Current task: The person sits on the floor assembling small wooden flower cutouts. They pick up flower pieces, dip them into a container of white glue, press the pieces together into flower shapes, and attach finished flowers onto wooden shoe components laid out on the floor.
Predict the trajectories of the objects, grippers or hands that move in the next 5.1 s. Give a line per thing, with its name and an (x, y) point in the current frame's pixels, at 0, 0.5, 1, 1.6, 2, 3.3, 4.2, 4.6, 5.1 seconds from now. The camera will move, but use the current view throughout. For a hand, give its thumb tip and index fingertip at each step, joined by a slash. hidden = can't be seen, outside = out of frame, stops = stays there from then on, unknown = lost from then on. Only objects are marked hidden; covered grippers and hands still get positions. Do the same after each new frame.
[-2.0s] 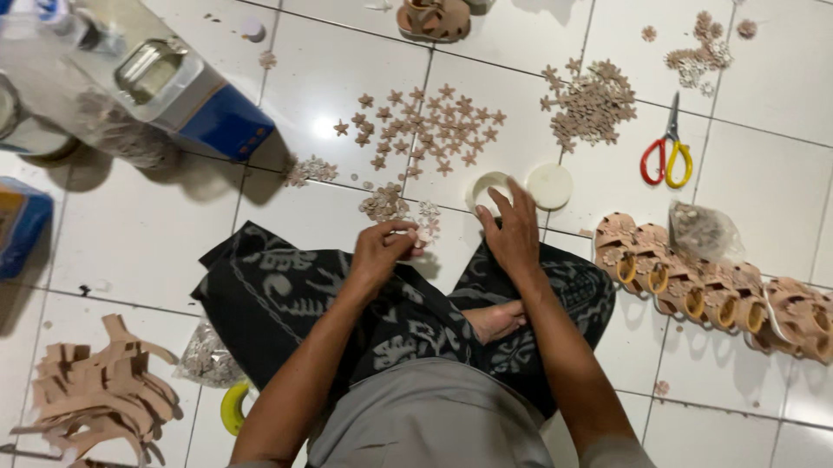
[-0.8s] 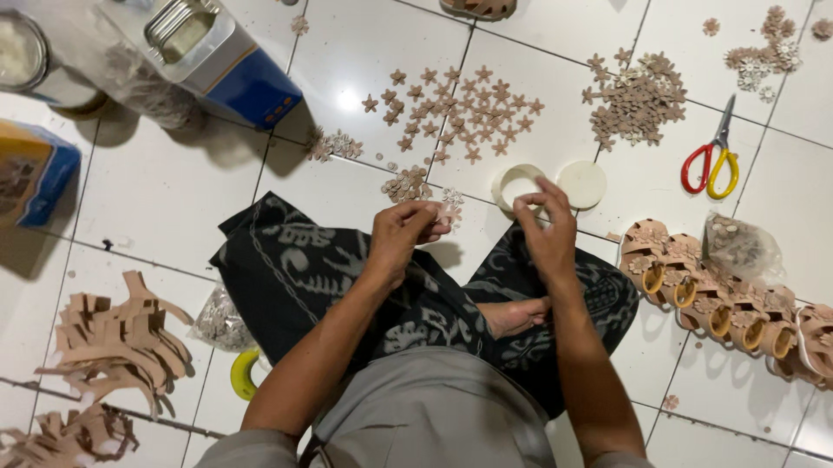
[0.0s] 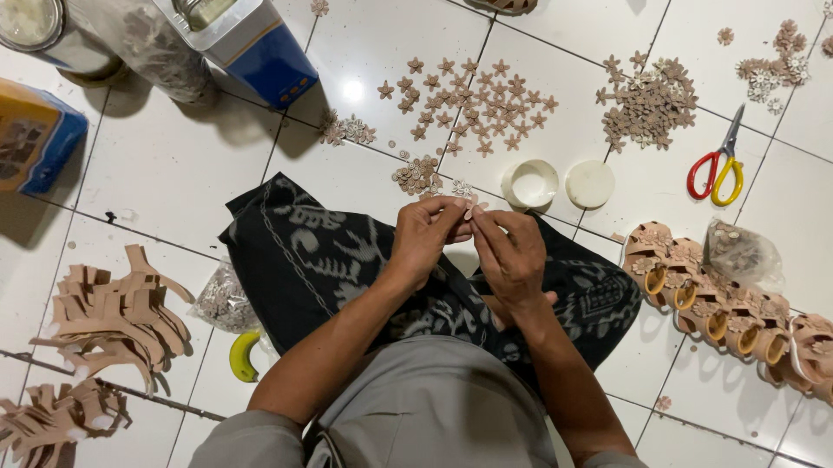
tan flower cutout: (474, 208) (474, 207) (475, 213) (475, 212) (473, 211) (403, 206) (451, 213) (454, 219) (459, 226)
left hand: (460, 201)/(472, 207) (462, 204)/(476, 209) (459, 206)/(471, 211) (465, 210)/(477, 214) (461, 208)/(472, 214) (389, 203)/(402, 203) (439, 208)/(455, 213) (445, 213)/(461, 216) (450, 222)/(460, 221)
right hand: (476, 226)/(477, 208) (474, 227)/(476, 210) (476, 229)/(490, 214) (474, 228)/(479, 208) (474, 231)/(479, 219) (434, 181)/(439, 151) (466, 216)/(489, 190) (469, 215)/(491, 190) (470, 225)/(491, 194)

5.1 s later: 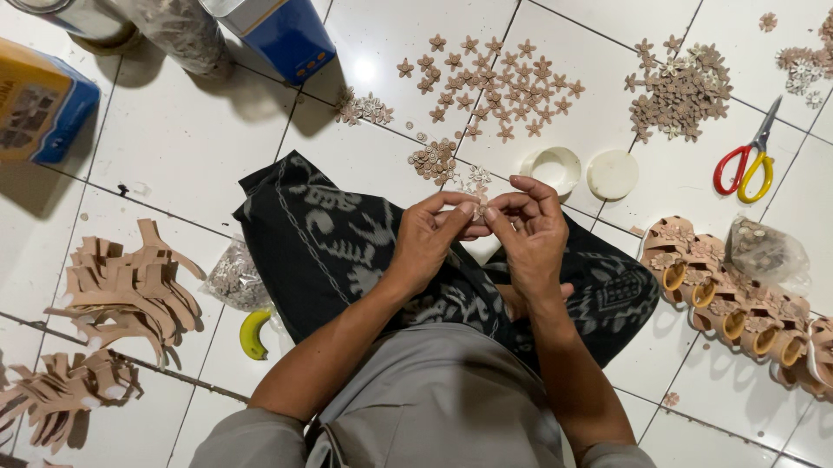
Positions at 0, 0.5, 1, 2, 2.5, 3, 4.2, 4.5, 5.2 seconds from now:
tan flower cutout: (476, 212) (477, 220) (476, 220) (478, 227) (466, 136) hidden hidden hidden hidden
small pale flower piece: (479, 212) (478, 220) (477, 221) (480, 227) (466, 136) hidden hidden hidden hidden
left hand: (468, 208)/(478, 207) (473, 218)/(476, 219) (462, 212)/(466, 218) (474, 225)/(474, 223) (433, 212)/(430, 194) (427, 213)/(429, 205) (444, 192)/(446, 191) (455, 183)/(466, 200) (468, 194)/(471, 199)
right hand: (488, 211)/(512, 180) (488, 219)/(507, 184) (497, 215)/(507, 184) (490, 223)/(505, 191) (460, 118)/(481, 96) (475, 124)/(483, 95) (471, 173)/(471, 135) (473, 191)/(489, 158) (488, 198)/(506, 167)

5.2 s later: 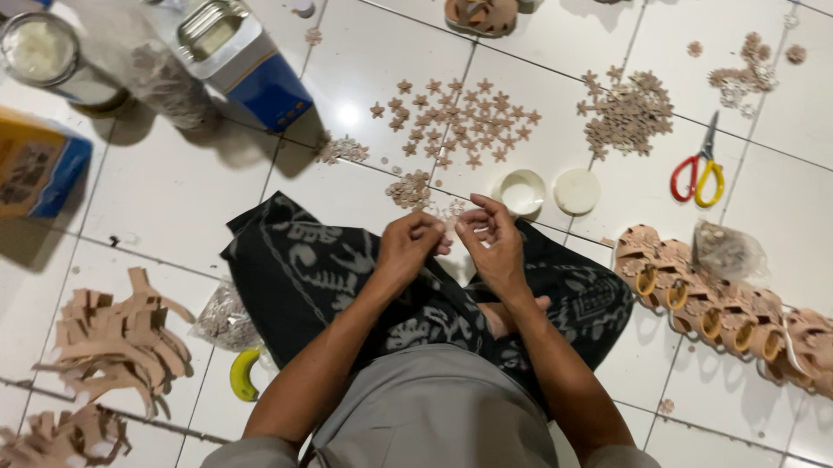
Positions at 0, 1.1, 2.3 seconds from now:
right hand: (461, 224)/(475, 195) (505, 217)/(515, 216) (460, 250)/(459, 234)

